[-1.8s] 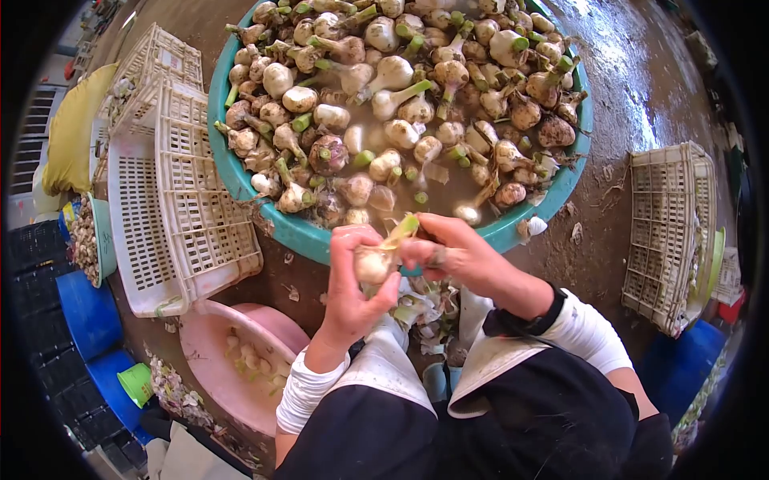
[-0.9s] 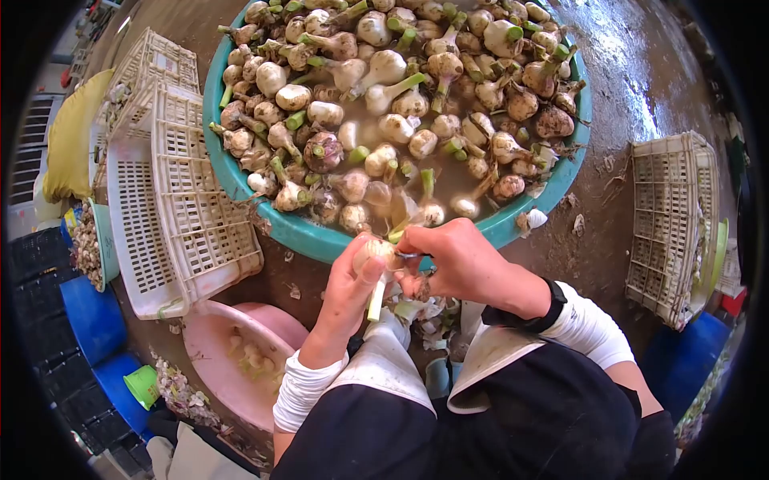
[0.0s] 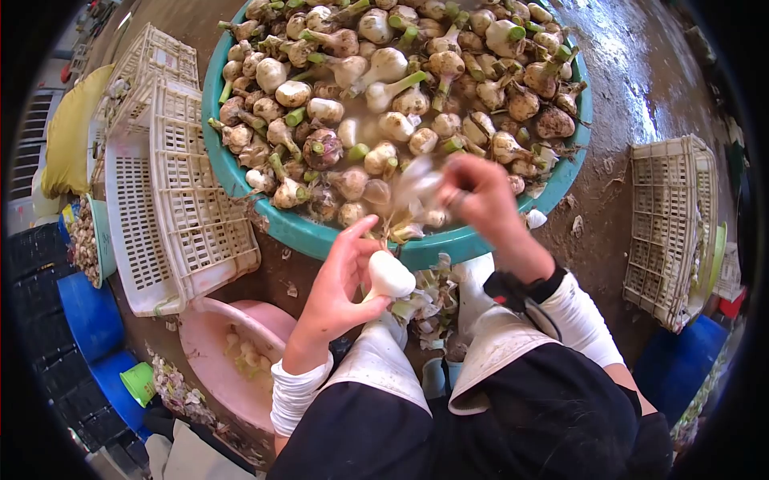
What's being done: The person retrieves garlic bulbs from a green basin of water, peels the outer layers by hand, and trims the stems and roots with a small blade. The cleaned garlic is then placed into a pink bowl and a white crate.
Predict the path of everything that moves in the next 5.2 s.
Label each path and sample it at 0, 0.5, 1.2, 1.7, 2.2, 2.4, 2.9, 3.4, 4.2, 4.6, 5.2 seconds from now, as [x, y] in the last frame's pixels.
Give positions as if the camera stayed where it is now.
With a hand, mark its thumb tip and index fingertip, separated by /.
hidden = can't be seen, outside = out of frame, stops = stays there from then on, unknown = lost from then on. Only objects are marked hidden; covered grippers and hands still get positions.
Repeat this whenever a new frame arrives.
small metal blade: [457, 202] [431, 224] [392, 257] [401, 254] [410, 250] [413, 248] [459, 243] [414, 272] [414, 245] [416, 237] [419, 223]
garlic bulb with green stem: [390, 275] [142, 266] hidden hidden hidden hidden hidden hidden hidden hidden hidden
garlic bulb with green stem: [434, 217] [430, 205] [343, 255] [355, 257] [379, 261] [389, 248] [380, 260] [385, 266] [387, 274] [147, 272] hidden
garlic bulb with withered brown stem: [450, 208] [450, 208] [450, 208] [450, 208] [450, 208] [450, 208] [450, 208] [450, 208] [450, 208] [453, 209] [373, 252]
left hand: [389, 300]/[373, 227] [299, 244]/[317, 216] [368, 263]/[347, 237] [326, 229]/[369, 237] [385, 283]/[388, 250] [379, 257]/[393, 244] [383, 279]/[385, 250] [382, 294]/[393, 248] [380, 286]/[363, 204] [168, 304]/[173, 241] [388, 268]/[374, 226]
right hand: [433, 211]/[436, 201] [431, 212]/[426, 194] [393, 272]/[404, 273] [381, 275]/[389, 242] [428, 287]/[436, 265] [405, 280]/[421, 253] [427, 254]/[430, 227] [409, 293]/[417, 270] [389, 263]/[396, 256] [447, 233]/[456, 209] [400, 259]/[401, 256]

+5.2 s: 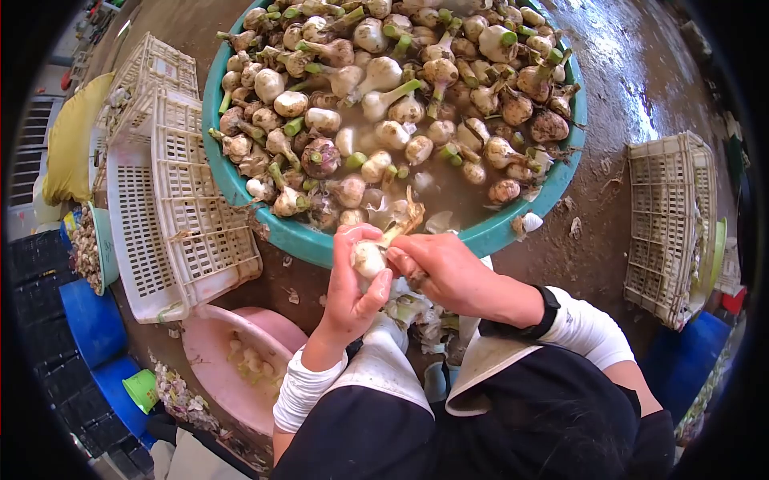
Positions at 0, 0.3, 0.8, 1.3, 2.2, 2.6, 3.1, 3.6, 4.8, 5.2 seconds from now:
small metal blade: [414, 229] [416, 223] [411, 236] [411, 233] [399, 234] [482, 219] [422, 268] [454, 255] hidden hidden
garlic bulb with withered brown stem: [369, 258] [358, 258] [361, 257] [351, 254] [357, 248] [371, 266] [382, 256] [378, 267] [147, 239] hidden
left hand: [385, 273]/[370, 233] [376, 276]/[357, 232] [360, 266]/[362, 228] [344, 260]/[351, 225] [368, 253]/[362, 229] [376, 275]/[383, 253] [390, 274]/[387, 249] [390, 290]/[387, 250] [231, 271]/[241, 218] [383, 257]/[396, 244]
right hand: [396, 264]/[397, 262] [402, 251]/[405, 261] [386, 266]/[384, 251] [395, 259]/[388, 259] [382, 265]/[385, 252] [454, 236]/[466, 235] [413, 274]/[424, 259] [425, 257]/[412, 218] [476, 171]/[466, 152] [505, 159]/[509, 147]

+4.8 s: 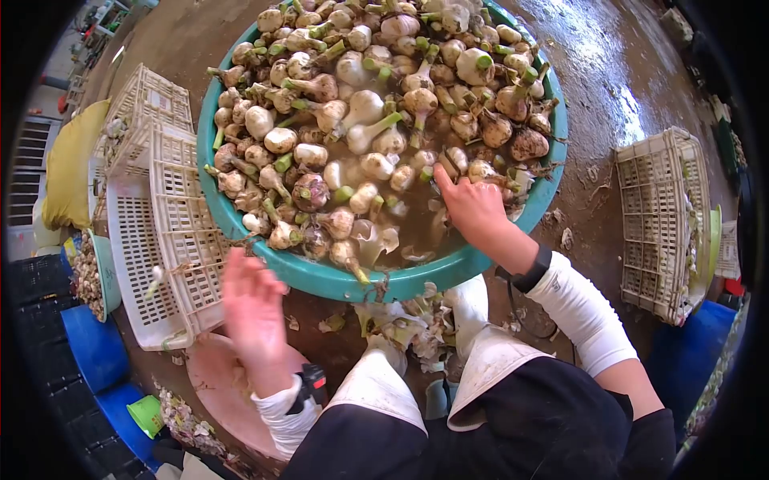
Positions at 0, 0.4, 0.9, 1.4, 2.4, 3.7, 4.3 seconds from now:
garlic bulb with short green stem: [482, 172] [481, 176] [369, 280] [358, 283] [378, 291] [132, 276] hidden
garlic bulb with slim green stem: hidden hidden [471, 217] [471, 217] [471, 217] [467, 218] [342, 294]
left hand: [232, 304]/[239, 255] [371, 285]/[382, 273] [387, 288]/[369, 259] [357, 284]/[353, 263] [381, 297]/[383, 277] [172, 331]/[176, 268] [371, 291]/[364, 260]
right hand: [459, 196]/[448, 179] [486, 182]/[489, 170] [401, 278]/[401, 276] [382, 279]/[384, 265] [402, 304]/[411, 288] [461, 243]/[472, 231] [392, 289]/[389, 280]

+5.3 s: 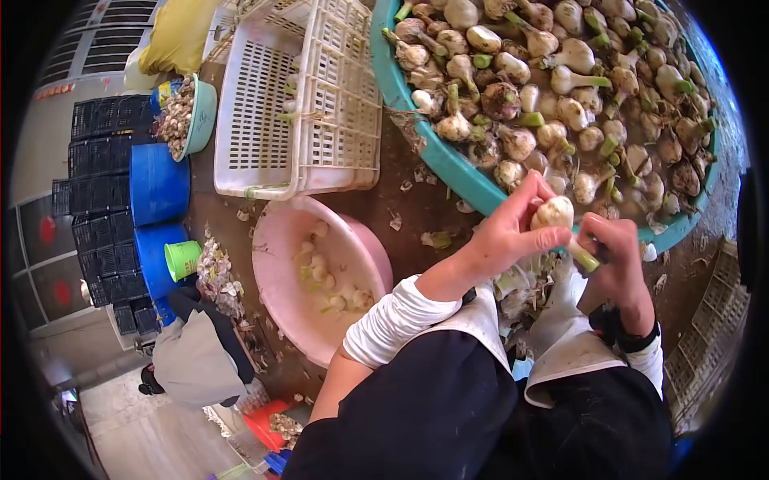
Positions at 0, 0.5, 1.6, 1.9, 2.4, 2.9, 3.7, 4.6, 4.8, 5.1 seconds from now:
small metal blade: hidden hidden hidden hidden [552, 242] [531, 249] [468, 175] hidden hidden hidden
garlic bulb with slim green stem: [553, 217] [566, 213] [551, 205] [529, 229] [494, 229] [482, 223] [437, 177] hidden hidden hidden
left hand: [561, 230]/[550, 202] [570, 220]/[574, 198] [545, 210]/[551, 195] [519, 255]/[528, 211] [486, 254]/[509, 224] [476, 256]/[505, 205] [431, 196]/[437, 149] [236, 140]/[240, 128] [289, 108]/[290, 98] [311, 120]/[312, 106]
right hand: [579, 245]/[595, 247] [582, 243]/[602, 249] [565, 240]/[573, 240] [610, 176]/[621, 180] [527, 248]/[537, 243] [516, 262]/[514, 231] [443, 197]/[449, 162] [584, 288]/[594, 287] [602, 286]/[612, 295] [604, 266]/[611, 275]

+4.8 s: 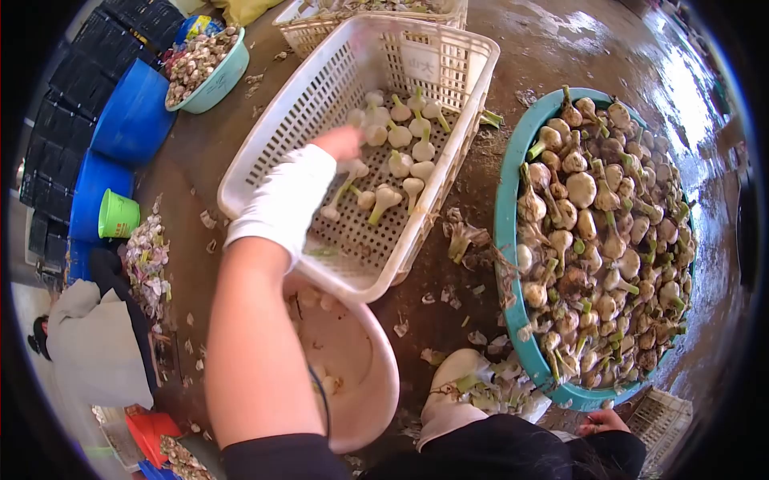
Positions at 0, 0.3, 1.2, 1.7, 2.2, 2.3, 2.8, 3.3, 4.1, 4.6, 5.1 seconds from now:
small metal blade: hidden hidden [594, 398] [616, 387] [616, 423] [583, 424] hidden hidden [588, 394] [601, 380] [584, 392]
white garlic bulb with thick stem: hidden [350, 160] [555, 369] [596, 386] [572, 369] [566, 385] hidden hidden hidden hidden hidden
pinkish garlic bulb with pale stem: hidden hidden hidden hidden hidden hidden hidden [578, 374] [575, 396] [575, 389] [574, 385]
left hand: [357, 156]/[360, 143] [360, 177]/[365, 160] [555, 366]/[566, 341] [593, 407]/[609, 366] [577, 386]/[571, 356] [573, 396]/[566, 362] [492, 415]/[505, 390] [570, 379]/[578, 369] [587, 399]/[578, 374] [574, 404]/[583, 367] [584, 388]/[579, 371]
right hand: [582, 427]/[585, 432] [584, 414]/[586, 419] [571, 416]/[576, 407] [608, 388]/[608, 376] [606, 432]/[611, 426] [575, 444]/[581, 438] [588, 380]/[598, 369] [573, 385]/[587, 365] [581, 409]/[588, 398] [591, 391]/[587, 389] [570, 405]/[584, 390]

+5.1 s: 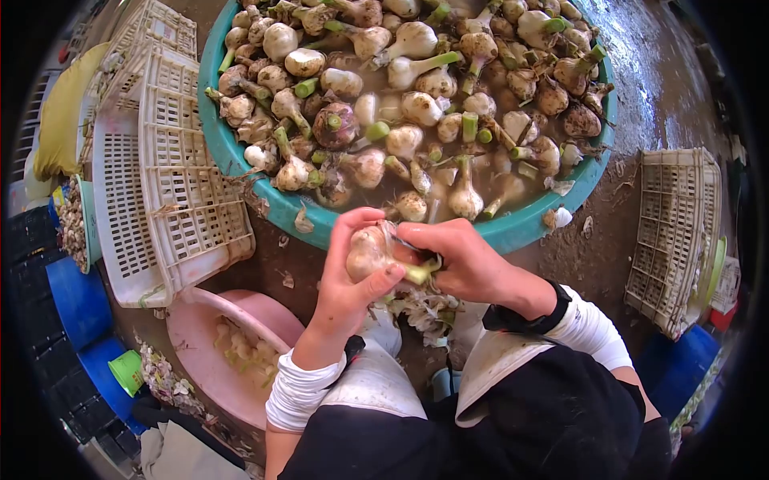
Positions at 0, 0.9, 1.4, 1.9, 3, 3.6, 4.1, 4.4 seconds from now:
small metal blade: [415, 250] [429, 232] [424, 205] [422, 220] [434, 209] [424, 226] [520, 223] hidden
pinkish garlic bulb with pale stem: [371, 253] [370, 238] [365, 236] [357, 239] [361, 249] [376, 256] [387, 265] [443, 270]
left hand: [384, 250]/[383, 223] [343, 235]/[370, 214] [378, 257]/[358, 203] [387, 260]/[341, 206] [349, 250]/[370, 226] [357, 246]/[389, 230] [361, 276]/[398, 240] [439, 282]/[438, 249]
right hand: [408, 280]/[401, 249] [407, 268]/[397, 231] [393, 266]/[395, 218] [387, 255]/[390, 220] [405, 249]/[398, 224] [412, 263]/[397, 241] [516, 189]/[496, 188] [465, 305]/[452, 243]

